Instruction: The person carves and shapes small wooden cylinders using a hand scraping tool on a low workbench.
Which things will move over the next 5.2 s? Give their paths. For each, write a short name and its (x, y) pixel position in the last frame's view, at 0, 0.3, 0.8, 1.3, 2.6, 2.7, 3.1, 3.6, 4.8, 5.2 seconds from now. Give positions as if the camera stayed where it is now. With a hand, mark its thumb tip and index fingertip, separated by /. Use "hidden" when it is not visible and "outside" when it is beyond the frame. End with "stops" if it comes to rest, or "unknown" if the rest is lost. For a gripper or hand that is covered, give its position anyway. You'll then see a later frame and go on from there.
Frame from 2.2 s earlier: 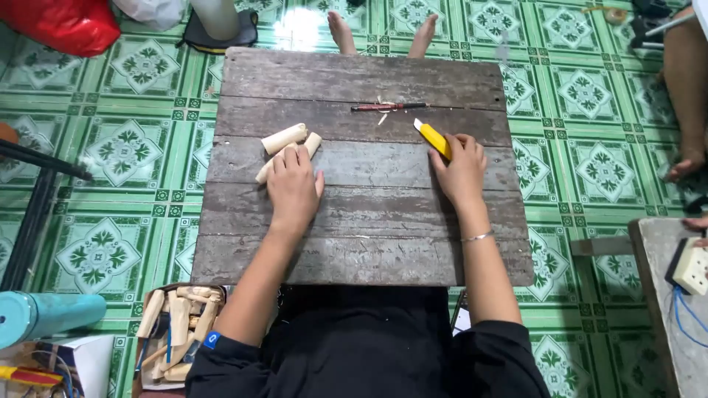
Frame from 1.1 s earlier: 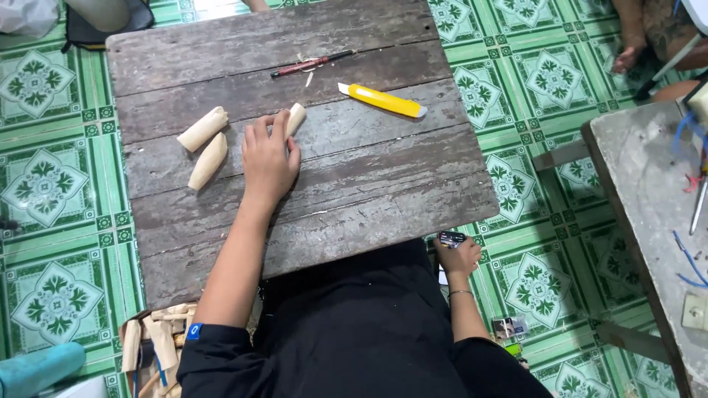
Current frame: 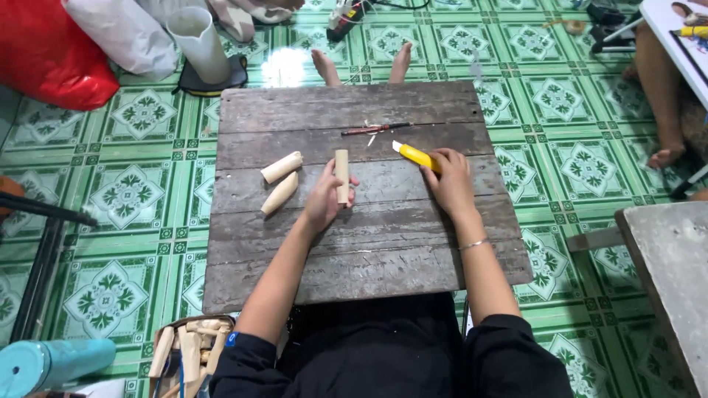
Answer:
yellow utility knife: (421, 159) (406, 158) (384, 198) (384, 200) (384, 191) (386, 190) (381, 190) stops
slim wooden cylinder: (342, 176) (347, 173) (356, 179) (358, 184) (361, 170) (363, 169) (358, 172) (354, 177) stops
left hand: (342, 180)/(341, 155) (361, 189)/(348, 147) (378, 209)/(359, 143) (375, 211)/(366, 154) (375, 193)/(364, 141) (377, 196)/(368, 143) (374, 194)/(368, 145) (375, 195)/(355, 142) (373, 198)/(363, 153) (375, 199)/(361, 146)
right hand: (422, 168)/(429, 156) (407, 168)/(412, 152) (386, 189)/(400, 204) (387, 193)/(402, 207) (390, 187)/(391, 199) (391, 186)/(393, 199) (388, 184)/(393, 201) stops

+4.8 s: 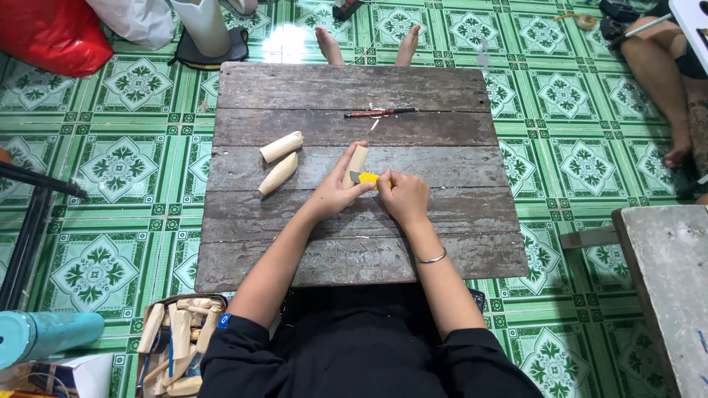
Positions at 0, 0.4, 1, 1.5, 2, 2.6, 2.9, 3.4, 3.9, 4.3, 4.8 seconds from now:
left hand: (373, 187)/(364, 141) (375, 188)/(362, 134) (377, 183)/(365, 139) (377, 181)/(362, 136) (380, 189)/(368, 152) (381, 181)/(371, 152) (381, 183)/(373, 141) (380, 185)/(372, 153) stops

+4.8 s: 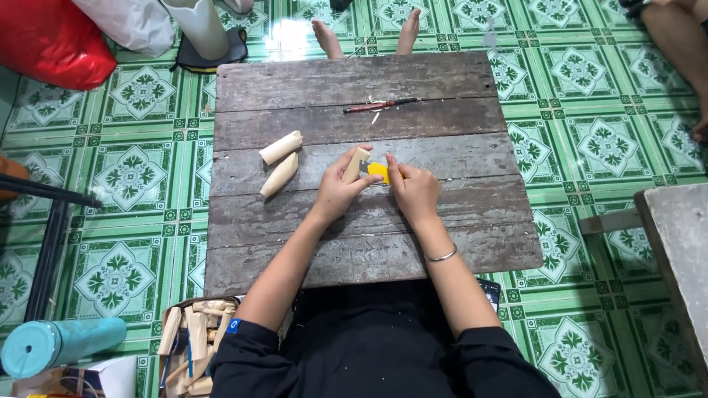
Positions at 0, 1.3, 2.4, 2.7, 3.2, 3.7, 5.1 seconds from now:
left hand: (383, 180)/(371, 145) (382, 181)/(371, 157) (350, 157)/(367, 147) (386, 194)/(378, 148) (385, 195)/(375, 154) (384, 193)/(375, 152) (385, 186)/(375, 146)

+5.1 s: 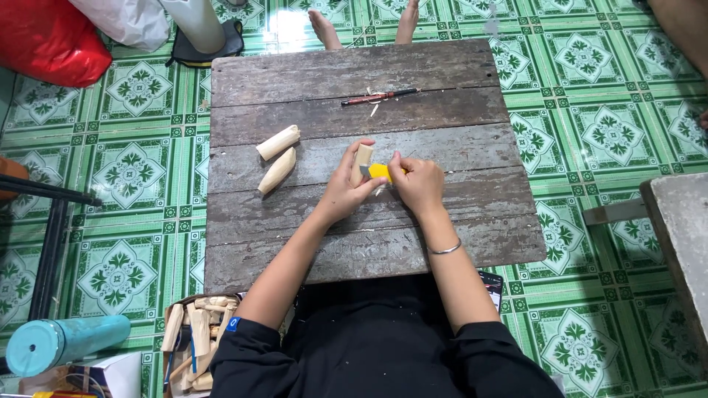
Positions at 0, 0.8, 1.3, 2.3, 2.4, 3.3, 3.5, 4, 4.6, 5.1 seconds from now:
left hand: (384, 180)/(373, 139) (388, 186)/(377, 142) (385, 178)/(373, 139) (356, 147)/(370, 143) (387, 187)/(371, 131) (386, 185)/(368, 128) (383, 179)/(369, 141) (386, 182)/(370, 140) stops

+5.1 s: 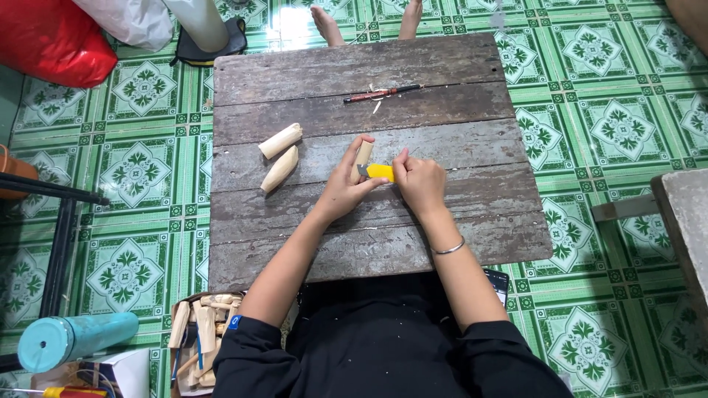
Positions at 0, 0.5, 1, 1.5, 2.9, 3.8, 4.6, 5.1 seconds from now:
yellow utility knife: (389, 172) (393, 165) (394, 168) (392, 167) (394, 166) (396, 166) (405, 168) (384, 159)
left hand: (389, 182)/(374, 138) (388, 175)/(378, 139) (388, 176)/(379, 147) (387, 174)/(377, 143) (386, 171)/(373, 139) (380, 171)/(372, 137) (392, 171)/(383, 137) (384, 162)/(374, 131)
right hand: (401, 152)/(408, 181) (406, 146)/(409, 177) (404, 148)/(408, 181) (398, 146)/(405, 179) (406, 145)/(405, 181) (422, 262)/(461, 152) unknown

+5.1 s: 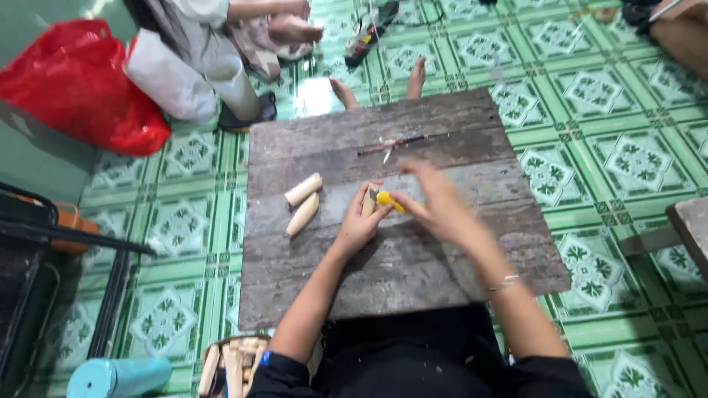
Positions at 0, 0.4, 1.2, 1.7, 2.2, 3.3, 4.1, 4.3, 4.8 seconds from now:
right hand: (396, 196)/(401, 168) (405, 189)/(410, 203) (404, 191)/(414, 213) (407, 188)/(413, 211) (400, 200)/(413, 215) (406, 197)/(416, 217) (408, 192)/(417, 216) (408, 188)/(416, 213) (404, 194)/(416, 216)

